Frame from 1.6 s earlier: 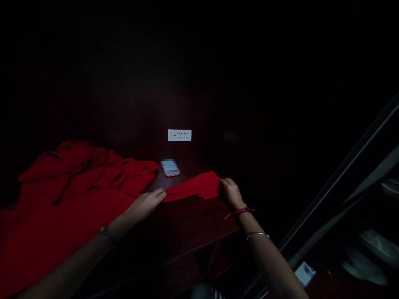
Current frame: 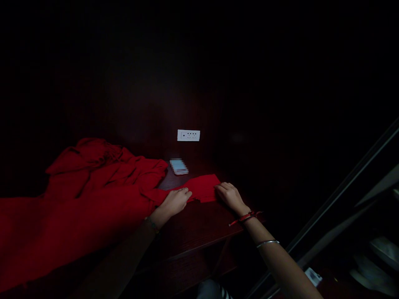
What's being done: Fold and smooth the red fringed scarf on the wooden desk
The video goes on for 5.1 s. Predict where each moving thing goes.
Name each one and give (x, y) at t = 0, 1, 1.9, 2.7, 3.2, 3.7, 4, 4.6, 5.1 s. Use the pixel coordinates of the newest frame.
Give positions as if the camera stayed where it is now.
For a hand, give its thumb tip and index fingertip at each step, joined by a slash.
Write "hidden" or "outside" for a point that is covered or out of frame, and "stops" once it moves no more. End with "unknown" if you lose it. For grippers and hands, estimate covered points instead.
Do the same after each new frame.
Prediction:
red fringed scarf: (128, 202) (129, 202) (118, 201) (120, 211) (114, 216) (110, 221) (114, 219) (112, 220) (111, 214)
left hand: (184, 199)/(189, 197) (192, 204)/(188, 192) (164, 203)/(168, 189) (115, 203)/(119, 199) (84, 225)/(100, 218) (87, 235)/(98, 223) (91, 233)/(101, 223) (93, 246)/(104, 236) (123, 225)/(122, 221)
right hand: (218, 190)/(214, 189) (202, 184)/(201, 179) (186, 188)/(182, 180) (188, 202)/(183, 194) (190, 200)/(184, 195) (194, 199)/(188, 195) (197, 202)/(190, 199) (199, 202)/(191, 199) (191, 206)/(184, 201)

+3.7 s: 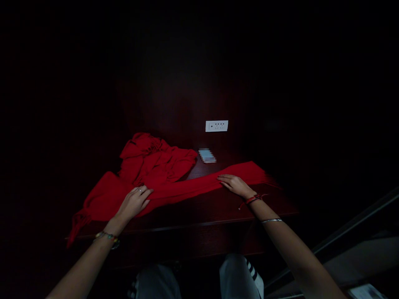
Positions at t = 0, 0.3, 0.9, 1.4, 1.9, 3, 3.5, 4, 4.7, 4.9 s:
left hand: (148, 197)/(153, 192) (150, 197)/(154, 192) (152, 205)/(157, 200) (169, 194)/(168, 192) (203, 187)/(200, 179) (197, 186)/(192, 178) unknown
right hand: (222, 183)/(216, 179) (224, 185)/(218, 183) (226, 185)/(218, 183) (219, 188)/(212, 183) (216, 186)/(211, 178) (205, 184)/(203, 175) (217, 177)/(219, 170) (209, 184)/(208, 176) stops

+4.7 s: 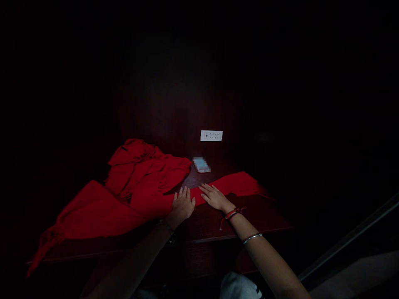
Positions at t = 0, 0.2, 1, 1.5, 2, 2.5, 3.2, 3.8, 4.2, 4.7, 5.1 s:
left hand: (193, 198)/(189, 189) (183, 205)/(178, 195) (147, 214)/(155, 211) (120, 205)/(127, 203) (121, 215)/(133, 202) (185, 201)/(185, 192) (182, 201)/(182, 190) (181, 202)/(180, 192) (181, 203)/(180, 192) (183, 204)/(186, 194) (186, 191)/(190, 187)
right hand: (202, 195)/(199, 186) (203, 195)/(200, 187) (194, 208)/(191, 205) (191, 207)/(184, 205) (200, 203)/(195, 201) (198, 199)/(195, 190) (192, 198)/(190, 188) (190, 201)/(190, 191) (201, 200)/(200, 190) (208, 201)/(209, 190) (197, 204)/(195, 205)

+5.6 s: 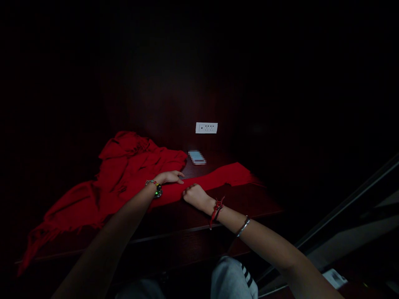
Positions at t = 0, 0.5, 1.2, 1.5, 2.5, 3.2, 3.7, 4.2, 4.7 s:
red fringed scarf: (142, 189) (145, 189) (143, 189) (144, 192) (154, 170) (163, 175) (162, 178) (158, 182) (151, 188)
left hand: (182, 184)/(186, 178) (176, 192)/(178, 189) (178, 184)/(178, 183) (181, 179)/(181, 179) (218, 139)/(222, 135) (233, 163)/(236, 161) (235, 168)/(236, 158) (213, 177)/(211, 169) (187, 188)/(190, 181)

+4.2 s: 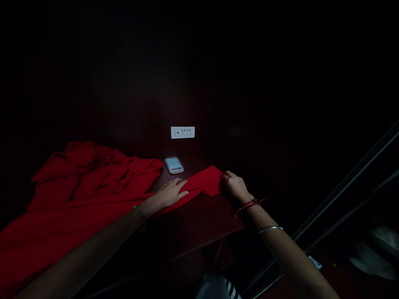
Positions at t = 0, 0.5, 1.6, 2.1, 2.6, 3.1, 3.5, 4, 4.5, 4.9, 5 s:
red fringed scarf: (120, 206) (107, 217) (107, 216) (106, 222) (101, 223) (99, 225) (104, 220) (107, 218) stops
left hand: (189, 191)/(188, 180) (158, 207)/(162, 197) unknown
right hand: (225, 179)/(221, 178) (193, 192)/(188, 188) (194, 197)/(191, 197) (196, 198)/(194, 199) (185, 206)/(182, 205) (181, 205)/(178, 204) (172, 203)/(169, 195) (174, 201)/(172, 192) (170, 204)/(170, 194) (172, 202)/(169, 192) (169, 207)/(166, 196)

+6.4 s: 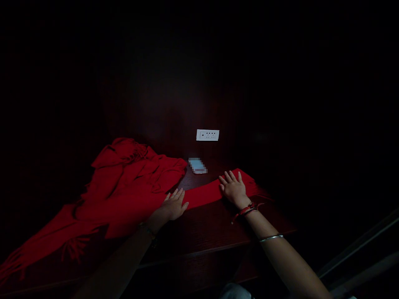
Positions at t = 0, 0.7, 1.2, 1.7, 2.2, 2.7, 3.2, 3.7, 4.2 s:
red fringed scarf: (142, 203) (142, 199) (142, 201) (146, 198) (146, 196) (141, 201) (139, 203) (137, 204) (134, 204)
left hand: (187, 202)/(184, 192) (188, 201)/(184, 189) (188, 202)/(185, 191) (187, 202)/(185, 190) (187, 201)/(185, 190) (188, 202)/(186, 191) (182, 203)/(180, 192) (180, 199)/(181, 191) (170, 205)/(177, 199)
right hand: (221, 184)/(220, 177) (230, 180)/(230, 174) (231, 181)/(231, 175) (233, 179)/(236, 173) (212, 189)/(212, 178) unknown

